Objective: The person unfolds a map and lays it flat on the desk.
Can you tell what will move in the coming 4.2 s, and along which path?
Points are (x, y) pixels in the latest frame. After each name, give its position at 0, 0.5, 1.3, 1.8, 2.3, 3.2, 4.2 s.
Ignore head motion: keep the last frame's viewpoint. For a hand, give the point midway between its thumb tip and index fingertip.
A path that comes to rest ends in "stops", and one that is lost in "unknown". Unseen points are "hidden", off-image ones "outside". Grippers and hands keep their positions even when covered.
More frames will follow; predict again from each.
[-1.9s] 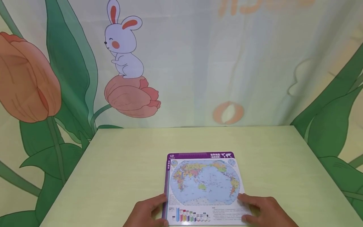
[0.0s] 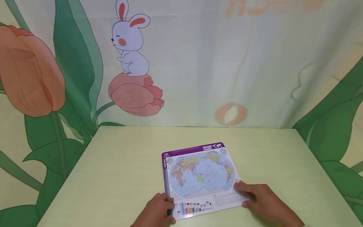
left hand: (176, 206) (181, 209) (198, 214) (199, 212) (184, 194) (162, 175) (163, 175)
right hand: (233, 188) (231, 175) (231, 160) (230, 161) (215, 181) (198, 209) (198, 209)

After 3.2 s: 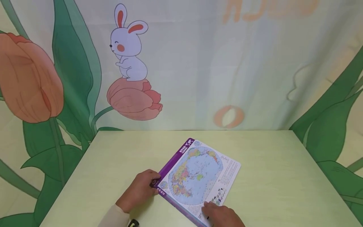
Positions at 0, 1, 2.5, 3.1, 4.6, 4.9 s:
purple-edged folding world map: (196, 180) (195, 179) (197, 173) stops
left hand: (162, 179) (162, 179) (172, 197) (172, 195) stops
right hand: (198, 212) (198, 212) (216, 192) (209, 194) (176, 195) (177, 195)

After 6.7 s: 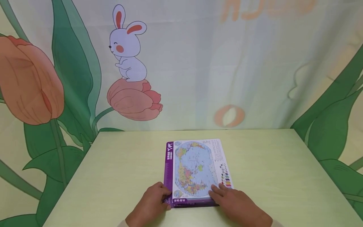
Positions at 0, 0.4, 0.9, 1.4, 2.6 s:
purple-edged folding world map: (198, 172) (198, 170) (195, 170) (197, 172) (206, 175)
left hand: (173, 194) (170, 191) (158, 189) (145, 193) (116, 193)
right hand: (213, 190) (216, 184) (227, 177) (250, 181) (277, 202)

